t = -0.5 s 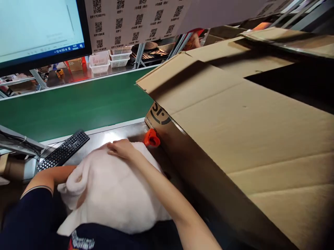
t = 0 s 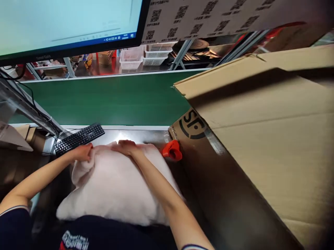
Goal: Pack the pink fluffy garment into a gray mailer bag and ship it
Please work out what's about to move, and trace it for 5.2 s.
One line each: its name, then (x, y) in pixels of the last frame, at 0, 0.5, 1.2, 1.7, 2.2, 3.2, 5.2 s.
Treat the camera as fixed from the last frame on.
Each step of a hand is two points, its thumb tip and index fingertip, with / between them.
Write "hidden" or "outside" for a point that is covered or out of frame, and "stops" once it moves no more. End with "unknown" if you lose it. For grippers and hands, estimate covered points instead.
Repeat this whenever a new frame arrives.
pink fluffy garment: (119, 186) (116, 188) (117, 196) (117, 190) (118, 172) (121, 173) (118, 174)
left hand: (88, 157)/(91, 148) (96, 158)/(92, 150) (65, 203)/(45, 201) (84, 189)/(87, 187) (113, 156)/(109, 143) unknown
right hand: (112, 150)/(117, 148) (108, 158)/(112, 153) (107, 168)/(104, 160) (115, 157)/(117, 156) (138, 161)/(137, 165) (106, 152)/(110, 142) (165, 222)/(162, 218)

